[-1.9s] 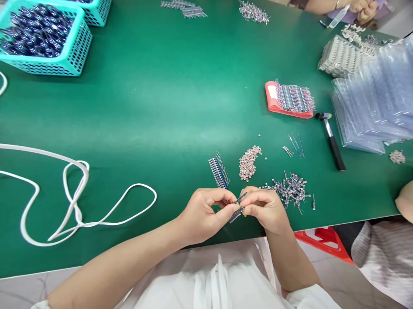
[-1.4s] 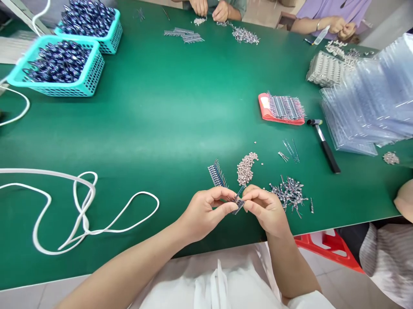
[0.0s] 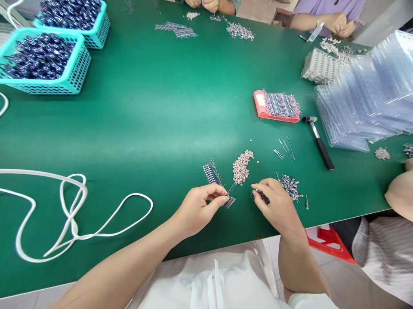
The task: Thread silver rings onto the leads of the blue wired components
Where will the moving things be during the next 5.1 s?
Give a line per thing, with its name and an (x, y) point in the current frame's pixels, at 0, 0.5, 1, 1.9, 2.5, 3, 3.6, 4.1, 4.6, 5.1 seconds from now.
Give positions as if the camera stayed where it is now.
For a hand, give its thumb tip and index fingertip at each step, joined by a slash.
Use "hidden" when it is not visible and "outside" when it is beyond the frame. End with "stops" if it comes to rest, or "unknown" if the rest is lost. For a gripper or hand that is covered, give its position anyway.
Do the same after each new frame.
short strip of blue wired components: (229, 201) (228, 199) (228, 199) (228, 197) (228, 196) (229, 198) (228, 196) (228, 197) (235, 207) (237, 212)
small silver ring: hidden hidden hidden hidden (242, 185) (240, 186) (240, 186) (239, 185) (237, 194) (240, 195)
left hand: (228, 197)/(228, 202) (228, 195)/(227, 200) (227, 195)/(227, 200) (226, 194)/(225, 195) (226, 194)/(225, 196) (226, 194)/(226, 196) (226, 193)/(226, 196) (226, 194)/(226, 196) (233, 203)/(231, 206) (234, 208)/(232, 210)
right hand: (257, 191)/(251, 188) (244, 186)/(240, 188) (249, 187)/(243, 187) (252, 186)/(246, 186) (245, 188)/(245, 187) (243, 186)/(244, 189) (243, 187)/(243, 187) (243, 185)/(242, 190) (243, 197)/(239, 197) (245, 197)/(241, 194)

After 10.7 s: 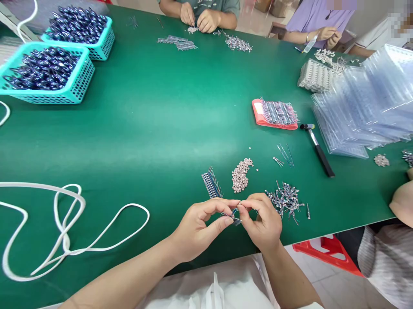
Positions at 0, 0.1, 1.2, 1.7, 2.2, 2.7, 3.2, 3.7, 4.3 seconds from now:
short strip of blue wired components: (236, 220) (236, 220) (235, 219) (235, 220) (232, 212) (232, 212) (232, 212) (232, 218) (230, 221)
small silver ring: (239, 203) (239, 203) (238, 203) (238, 204) (238, 210) (237, 210) (236, 210) hidden hidden
left hand: (230, 218)/(233, 221) (230, 218)/(232, 220) (229, 218)/(231, 219) (230, 220)/(232, 222) (230, 209)/(228, 210) (229, 210)/(230, 212) (227, 210)/(230, 211) (228, 213)/(229, 218) (227, 214)/(228, 219)
right hand: (241, 205)/(241, 205) (242, 205)/(242, 205) (242, 207)/(238, 205) (243, 208)/(240, 206) (243, 212)/(241, 212) (242, 212)/(239, 212) (239, 213)/(238, 213) (238, 219)/(236, 217) (237, 221)/(235, 217)

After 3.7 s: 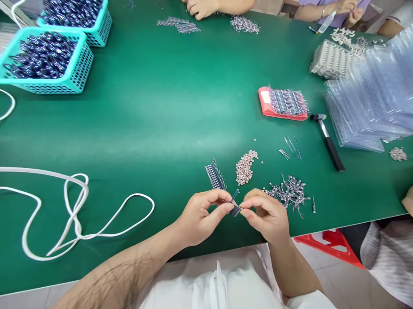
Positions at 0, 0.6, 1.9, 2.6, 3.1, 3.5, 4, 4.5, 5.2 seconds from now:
short strip of blue wired components: (236, 210) (234, 213) (232, 221) (238, 206) (238, 213) (232, 202) (228, 195) (229, 195) (228, 192)
left hand: (232, 205)/(233, 210) (231, 206)/(232, 211) (233, 210)/(233, 221) (236, 208)/(237, 203) (235, 211)/(236, 216) (229, 199)/(229, 202) (227, 193)/(226, 196) (226, 193)/(225, 195) (226, 190)/(224, 191)
right hand: (242, 211)/(240, 209) (241, 213)/(239, 209) (238, 216)/(237, 214) (245, 204)/(243, 206) (245, 209)/(242, 210) (268, 199)/(264, 202) (248, 188)/(243, 186) (248, 191)/(243, 190) (253, 188)/(247, 189)

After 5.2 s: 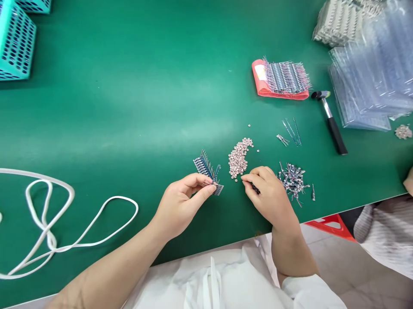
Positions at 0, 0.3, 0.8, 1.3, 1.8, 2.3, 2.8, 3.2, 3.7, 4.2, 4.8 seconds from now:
short strip of blue wired components: (218, 188) (218, 188) (218, 188) (219, 189) (231, 214) (231, 217) (230, 218) (228, 212) (226, 209) (225, 203) (226, 200)
small silver ring: hidden hidden (236, 180) (235, 181) (236, 191) (235, 192) (237, 191) (236, 190) (234, 190) (239, 197) (233, 196)
left hand: (216, 187)/(214, 188) (216, 186)/(213, 187) (216, 186)/(213, 188) (215, 187)/(215, 189) (225, 214)/(228, 218) (225, 216)/(229, 221) (227, 216)/(229, 218) (227, 209)/(225, 213) (224, 204)/(221, 208) (223, 201)/(218, 202) (225, 201)/(221, 198)
right hand: (248, 180)/(241, 181) (247, 180)/(241, 181) (244, 182)/(237, 183) (238, 182)/(235, 185) (242, 195)/(235, 196) (242, 197)/(234, 195) (242, 194)/(238, 193) (240, 193)/(237, 192) (239, 194)/(235, 192) (243, 199)/(239, 200) (238, 199)/(234, 198)

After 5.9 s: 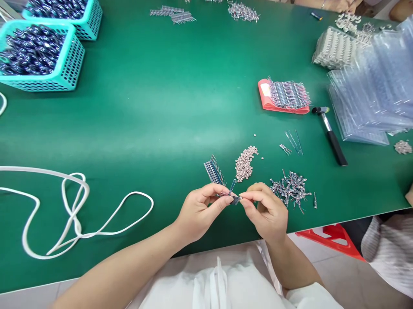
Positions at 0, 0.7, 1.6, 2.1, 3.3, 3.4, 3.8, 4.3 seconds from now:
short strip of blue wired components: (236, 199) (234, 203) (233, 211) (232, 211) (232, 215) (232, 213) (234, 206) (236, 206)
left hand: (233, 198)/(232, 199) (232, 200)/(230, 201) (231, 204)/(231, 209) (230, 203)/(230, 210) (232, 207)/(231, 214) (233, 206)/(231, 211) (233, 202)/(233, 202) (233, 204)/(234, 209)
right hand: (244, 200)/(241, 199) (241, 202)/(239, 202) (239, 207)/(237, 203) (238, 207)/(236, 205) (238, 210)/(236, 207) (239, 209)/(236, 207) (242, 202)/(240, 203) (243, 201)/(240, 203)

